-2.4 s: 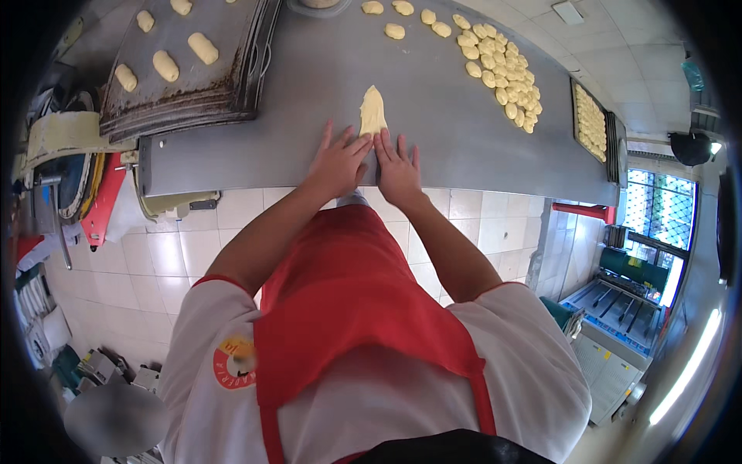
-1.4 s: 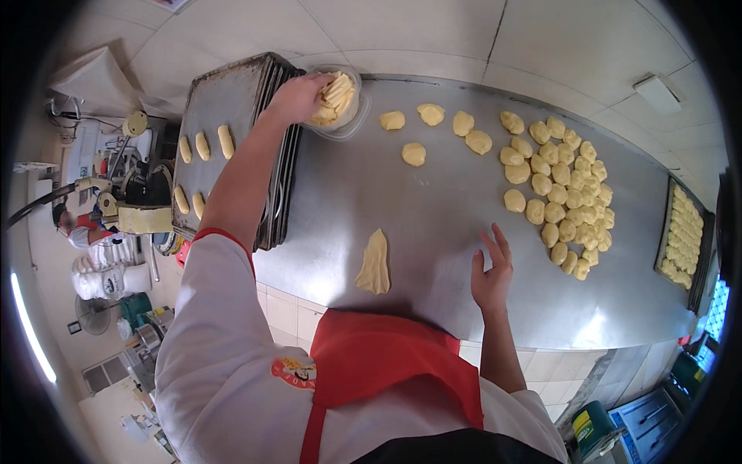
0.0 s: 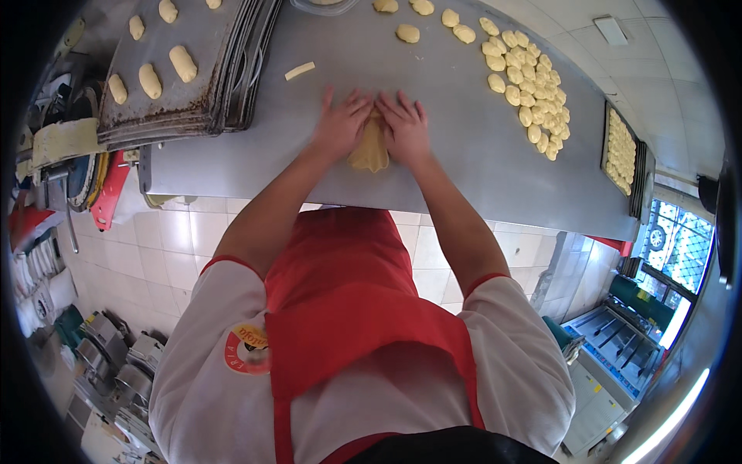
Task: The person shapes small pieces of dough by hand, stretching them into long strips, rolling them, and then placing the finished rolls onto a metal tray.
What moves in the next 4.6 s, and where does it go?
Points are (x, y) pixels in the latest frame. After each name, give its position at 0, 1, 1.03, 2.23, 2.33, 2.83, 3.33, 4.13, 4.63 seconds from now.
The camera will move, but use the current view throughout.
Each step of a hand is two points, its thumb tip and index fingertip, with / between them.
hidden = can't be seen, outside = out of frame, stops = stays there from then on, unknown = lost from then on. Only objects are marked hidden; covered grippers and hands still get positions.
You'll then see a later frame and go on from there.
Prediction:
yellow dough piece: (371, 142) (371, 155) (370, 154) (370, 162) (372, 158) (372, 164) (371, 169) hidden outside
left hand: (361, 122)/(373, 102) (357, 163)/(372, 132) (359, 158)/(373, 126) (358, 165)/(364, 143) (360, 166)/(365, 144) (363, 169)/(368, 147) (353, 179)/(353, 151) unknown
right hand: (381, 123)/(379, 105) (376, 163)/(378, 144) (376, 161)/(377, 142) (372, 172)/(375, 150) (371, 171)/(375, 148) (371, 176)/(373, 154) (382, 183)/(396, 163) unknown

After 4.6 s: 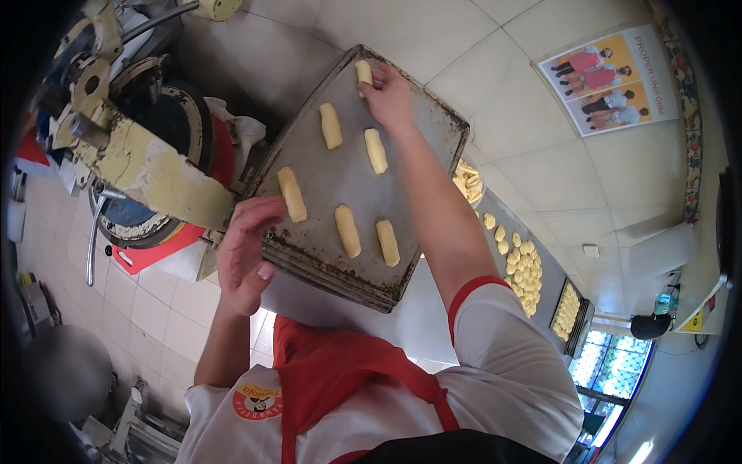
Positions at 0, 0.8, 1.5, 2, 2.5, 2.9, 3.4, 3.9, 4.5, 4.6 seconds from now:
yellow dough piece: (503, 247) (498, 243) (486, 321) (555, 337) (434, 301) (433, 306) (429, 309) stops
pale cheese stick: (413, 253) (413, 253) (413, 253) (413, 253) (413, 253) (413, 253) (438, 289) hidden hidden hidden
left hand: (273, 272)/(277, 206) (487, 349)/(492, 325) (494, 301)/(480, 311) (412, 302)/(409, 296) (413, 337)/(425, 317) (418, 279)/(423, 265) (438, 291)/(441, 280) (424, 304)/(434, 292) (417, 310)/(427, 295) (418, 311)/(428, 297)
right hand: (358, 86)/(378, 67) (495, 252)/(500, 238) (492, 312)/(486, 309) (506, 342)/(512, 339) (422, 335)/(432, 315) (440, 336)/(445, 314) (450, 296)/(453, 283) (433, 309)/(439, 296) (424, 315)/(429, 304) (426, 316)/(432, 303)

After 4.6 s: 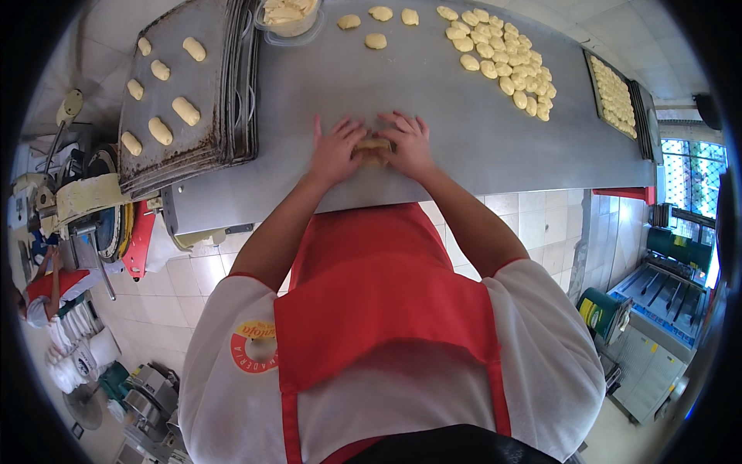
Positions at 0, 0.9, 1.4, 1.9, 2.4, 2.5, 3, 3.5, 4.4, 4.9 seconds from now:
yellow dough piece: (372, 146) (372, 156) (374, 152) (375, 164) (370, 168) (370, 165) (238, 74) (174, 28) stops
left hand: (362, 153)/(366, 131) (361, 164)/(364, 142) (366, 160)/(366, 135) (366, 174)/(364, 151) (357, 181)/(345, 159) (356, 180)/(345, 158) (225, 98)/(210, 48) (102, 207)/(107, 174) (308, 106)/(331, 80) (414, 58)/(423, 60)
right hand: (378, 153)/(375, 135) (378, 165)/(375, 142) (373, 165)/(374, 138) (376, 175)/(373, 151) (387, 175)/(390, 157) (389, 173)/(389, 154) (271, 96)/(255, 67) (188, 26)/(195, 8) (453, 53)/(450, 36) (468, 48)/(464, 29)

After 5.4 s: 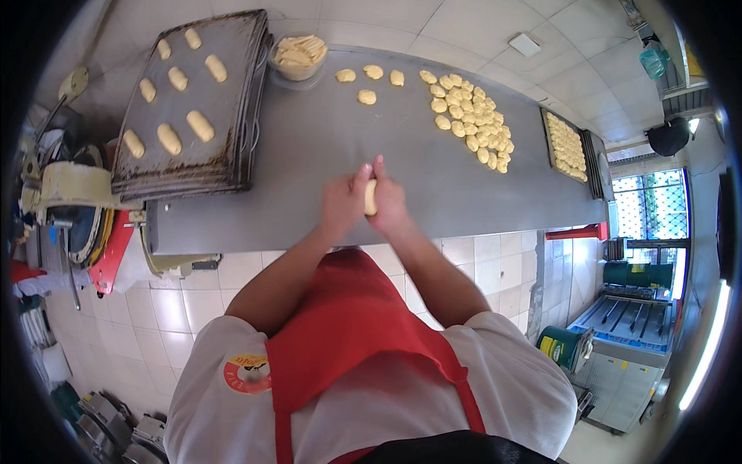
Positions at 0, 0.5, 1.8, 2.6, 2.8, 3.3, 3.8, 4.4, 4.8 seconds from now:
yellow dough piece: (371, 197) (354, 182) (354, 182) (354, 182) (354, 182) (355, 182) (352, 199) (353, 198) (354, 192)
pale cheese stick: hidden hidden hidden hidden (291, 43) (359, 148) hidden hidden hidden
pale cheese stick: hidden hidden hidden hidden (294, 50) (315, 139) (306, 141) stops
left hand: (362, 163)/(363, 186) (329, 206)/(328, 190) (307, 78)/(302, 73) (306, 57)/(291, 48) (300, 48)/(291, 43) (330, 140)/(322, 119) (342, 186)/(345, 173) (341, 194)/(347, 179) (345, 200)/(352, 179)
right hand: (382, 154)/(370, 171) (347, 233)/(347, 223) (394, 194)/(387, 183) (421, 155)/(416, 148) (413, 152)/(409, 143) (358, 156)/(359, 145) (356, 184)/(354, 167) (357, 196)/(354, 181) (358, 204)/(357, 188)

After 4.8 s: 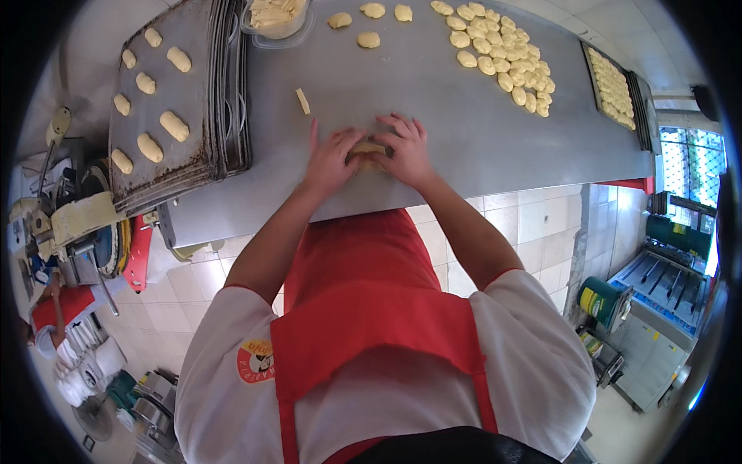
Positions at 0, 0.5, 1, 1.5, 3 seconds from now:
yellow dough piece: (368, 151) (367, 157) (361, 152) (371, 165) (341, 160)
left hand: (359, 160)/(364, 135) (354, 164)/(359, 143) (354, 159)/(355, 139) (360, 170)/(360, 149) (324, 169)/(329, 135)
right hand: (375, 162)/(371, 145) (367, 168)/(368, 149) (363, 167)/(362, 144) (370, 177)/(368, 149) (354, 168)/(337, 145)

